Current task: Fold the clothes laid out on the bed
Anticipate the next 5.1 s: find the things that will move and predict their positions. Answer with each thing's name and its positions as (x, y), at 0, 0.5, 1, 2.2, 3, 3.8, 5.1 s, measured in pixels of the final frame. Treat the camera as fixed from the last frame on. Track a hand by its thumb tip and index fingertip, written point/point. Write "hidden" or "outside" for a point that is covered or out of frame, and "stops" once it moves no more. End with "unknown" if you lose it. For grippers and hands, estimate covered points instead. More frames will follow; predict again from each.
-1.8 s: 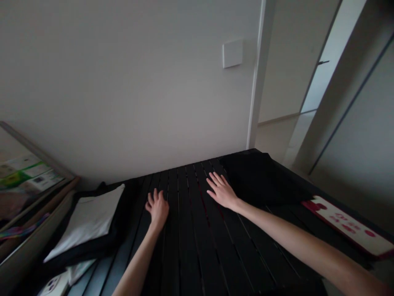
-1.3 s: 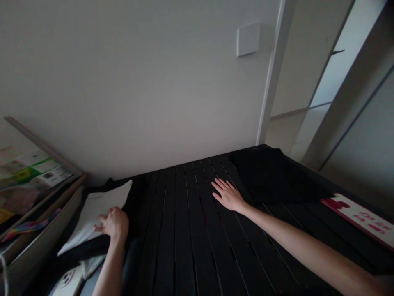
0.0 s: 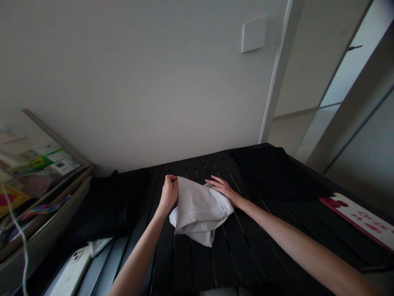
white T-shirt: (198, 209) (206, 200) (208, 231) (200, 213) (201, 213) (196, 200) (200, 209)
left hand: (175, 180)/(175, 178) (193, 214)/(195, 201) (173, 194)/(174, 191) (173, 185)/(176, 180) (169, 211)/(170, 195) (173, 178)/(167, 173) (172, 178)/(167, 174)
right hand: (213, 194)/(207, 189) (220, 180)/(214, 186) (226, 174)/(223, 179) (222, 184)/(215, 178) (226, 180)/(223, 180) (204, 169)/(204, 161) (209, 246)/(200, 225)

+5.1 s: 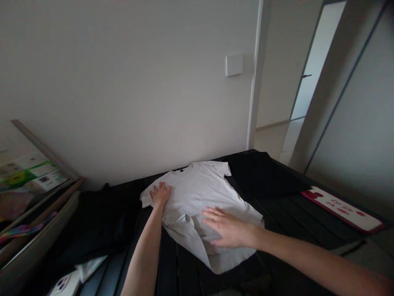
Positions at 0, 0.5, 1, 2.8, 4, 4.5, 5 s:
white T-shirt: (202, 212) (204, 204) (208, 213) (197, 216) (209, 211) (212, 217) (209, 217)

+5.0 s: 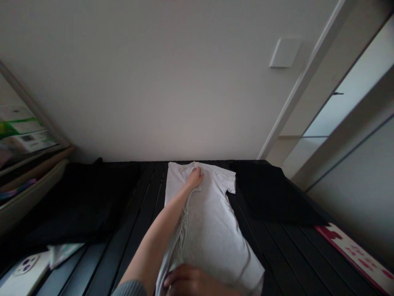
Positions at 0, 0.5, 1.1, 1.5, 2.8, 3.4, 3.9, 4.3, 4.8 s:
white T-shirt: (206, 226) (207, 227) (199, 233) (198, 234) (193, 253) (191, 220) (192, 218) (195, 217) (222, 216)
left hand: (202, 173)/(202, 169) (195, 226)/(195, 206) (189, 230)/(189, 212) (184, 230)/(186, 214) outside (172, 192)/(164, 178) (171, 210)/(163, 203) (178, 211)/(179, 208) (213, 206)/(211, 194)
right hand: outside (231, 184)/(237, 181) (190, 169)/(188, 163) (189, 198)/(190, 192) (224, 292)/(211, 281) (195, 186)/(197, 174) (204, 200)/(207, 192) (208, 203)/(207, 203) (231, 201)/(229, 194)

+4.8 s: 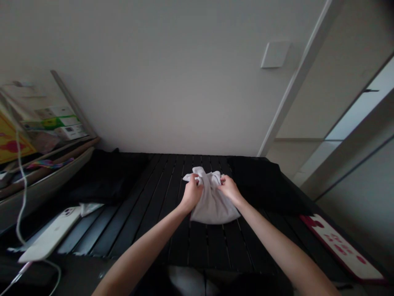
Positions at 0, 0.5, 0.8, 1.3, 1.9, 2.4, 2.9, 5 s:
white T-shirt: (211, 199) (270, 180) (262, 180) stops
black T-shirt with small chest logo: (106, 177) (106, 177) (106, 177) (107, 178) (113, 168) (195, 185) (211, 177) (195, 199)
left hand: (201, 187)/(200, 177) (225, 176)/(221, 163) (177, 179)/(178, 169) (110, 180)/(113, 179) (119, 152)/(124, 151) (192, 166)/(195, 166) (193, 203)/(187, 176) (160, 171)/(157, 171)
right hand: (220, 187)/(218, 181) (244, 166)/(247, 158) (205, 189)/(206, 179) (200, 195)/(200, 185) (200, 196)/(201, 183) (205, 192)/(207, 179) (222, 181)/(217, 181) (222, 179)/(222, 175)

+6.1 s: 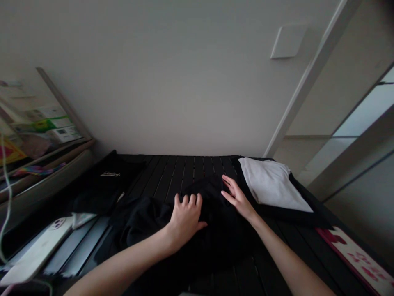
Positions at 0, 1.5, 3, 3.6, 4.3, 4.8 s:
black T-shirt with small chest logo: (188, 224) (174, 192) (174, 218) (184, 208) (188, 202) (197, 202)
left hand: (207, 225)/(203, 202) (166, 180)/(170, 176) (109, 238)/(119, 230) (168, 186)/(170, 175) (165, 173)/(166, 167) (164, 171)/(167, 166)
right hand: (223, 192)/(223, 177) (180, 221)/(177, 198) unknown

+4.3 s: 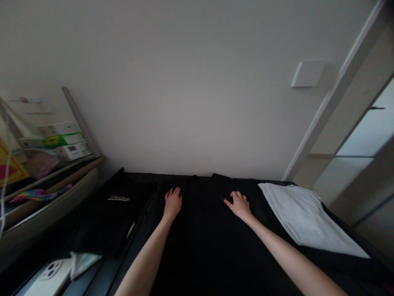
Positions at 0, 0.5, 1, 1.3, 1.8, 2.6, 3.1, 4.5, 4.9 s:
black T-shirt with small chest logo: (209, 234) (221, 236) (212, 235) (204, 225) (206, 232) (210, 238) (213, 242) hidden (243, 275)
left hand: (180, 196)/(181, 189) (180, 193)/(182, 188) (161, 183)/(163, 180) (139, 186)/(135, 182) unknown
right hand: (227, 199)/(231, 199) (298, 196)/(300, 196) (225, 182)/(221, 179) (193, 176)/(191, 175) (182, 178)/(184, 171) (242, 182)/(240, 179) (242, 191)/(244, 184) (227, 214)/(227, 201) (227, 215)/(228, 202)

